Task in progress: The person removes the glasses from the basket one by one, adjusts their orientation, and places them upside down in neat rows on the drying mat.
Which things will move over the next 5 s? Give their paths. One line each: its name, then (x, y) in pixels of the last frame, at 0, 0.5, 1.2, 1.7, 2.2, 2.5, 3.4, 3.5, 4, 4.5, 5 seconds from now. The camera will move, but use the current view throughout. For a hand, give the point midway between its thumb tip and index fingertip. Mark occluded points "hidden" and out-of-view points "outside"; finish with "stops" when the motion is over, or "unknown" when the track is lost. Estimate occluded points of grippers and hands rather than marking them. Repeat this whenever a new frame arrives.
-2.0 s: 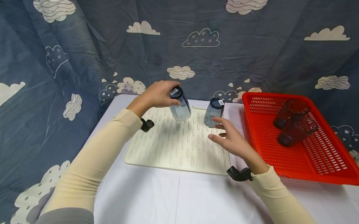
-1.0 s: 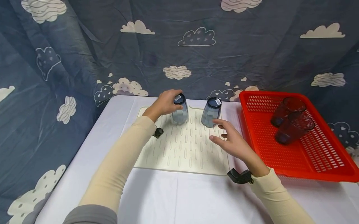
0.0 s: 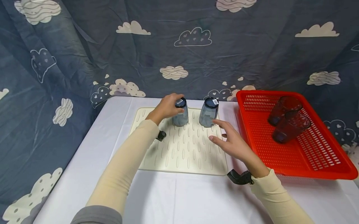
left hand: (189, 103) (190, 103) (190, 103) (188, 102) (178, 125) (175, 128) (174, 128) (175, 128) (178, 129) (180, 133) (180, 134)
right hand: (216, 129) (215, 130) (218, 130) (226, 132) (236, 142) (250, 140) (295, 115) (299, 113) (303, 112) (296, 116) (293, 118)

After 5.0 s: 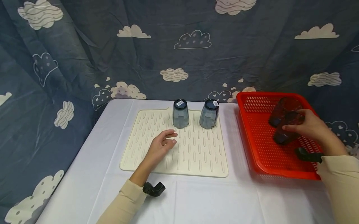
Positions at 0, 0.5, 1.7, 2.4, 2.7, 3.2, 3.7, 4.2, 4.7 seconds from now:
translucent blue drinking glass: (291, 128) (292, 129) (292, 117) (262, 115) (246, 112) (225, 111) (204, 116) (187, 121) (174, 128)
left hand: (181, 135) (180, 136) (174, 138) (173, 138) (172, 139) (173, 139) (171, 139) (166, 136) (161, 130)
right hand: (293, 119) (297, 121) (302, 108) (270, 107) (256, 105) (235, 104) (215, 110) (199, 116) (187, 122)

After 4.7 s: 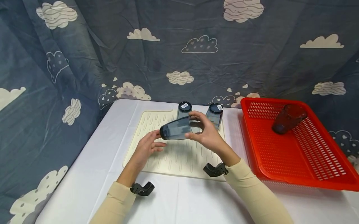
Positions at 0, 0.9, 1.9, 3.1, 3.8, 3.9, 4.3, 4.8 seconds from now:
translucent blue drinking glass: (179, 128) (174, 138) (174, 134) (181, 118) (169, 115) (164, 113) (149, 107) (142, 105)
left hand: (165, 131) (170, 136) (169, 130) (180, 110) (172, 106) (169, 105) (155, 100) (148, 97)
right hand: (192, 124) (185, 132) (191, 134) (196, 125) (192, 124) (193, 127) (196, 136) (204, 143)

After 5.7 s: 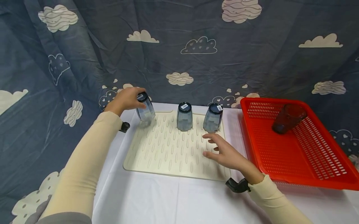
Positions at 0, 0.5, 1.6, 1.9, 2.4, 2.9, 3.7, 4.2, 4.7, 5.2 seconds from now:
translucent blue drinking glass: (145, 107) (149, 112) stops
left hand: (151, 99) (156, 105) (158, 107) (158, 107) (158, 107) (157, 103) (160, 123) (162, 127) (166, 133) (169, 136)
right hand: (208, 144) (208, 145) (206, 145) (206, 146) (210, 145) (220, 143) (264, 135) (280, 128) (289, 113) (297, 101)

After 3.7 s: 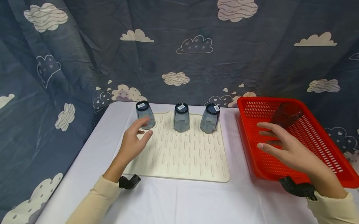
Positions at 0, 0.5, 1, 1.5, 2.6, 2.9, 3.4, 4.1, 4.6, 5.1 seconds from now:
translucent blue drinking glass: (286, 116) (286, 116) (286, 116) (286, 116) (285, 117) (285, 117) (285, 117) (288, 116) (292, 110) (289, 106)
left hand: (156, 125) (158, 129) (162, 135) (166, 138) (169, 139) (168, 138) (169, 141) (170, 142) (166, 138) (166, 138)
right hand: (262, 135) (278, 127) (286, 112) (293, 100) (290, 109) (289, 109) (289, 109) (296, 109) (301, 100) (297, 96)

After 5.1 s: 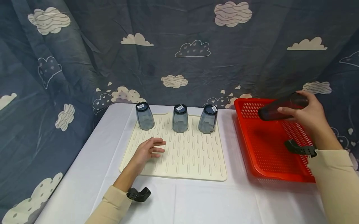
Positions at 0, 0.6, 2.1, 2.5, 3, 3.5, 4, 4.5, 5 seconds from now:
translucent blue drinking glass: (282, 107) (274, 102) (210, 118) (197, 121) (181, 132) (174, 134) (176, 136) (178, 140) (179, 143)
left hand: (165, 138) (165, 139) (163, 136) (164, 134) (166, 135) (171, 137) (173, 141) stops
right hand: (290, 97) (284, 93) (220, 110) (206, 115) (190, 125) (182, 129) (185, 130) (190, 136) (193, 143)

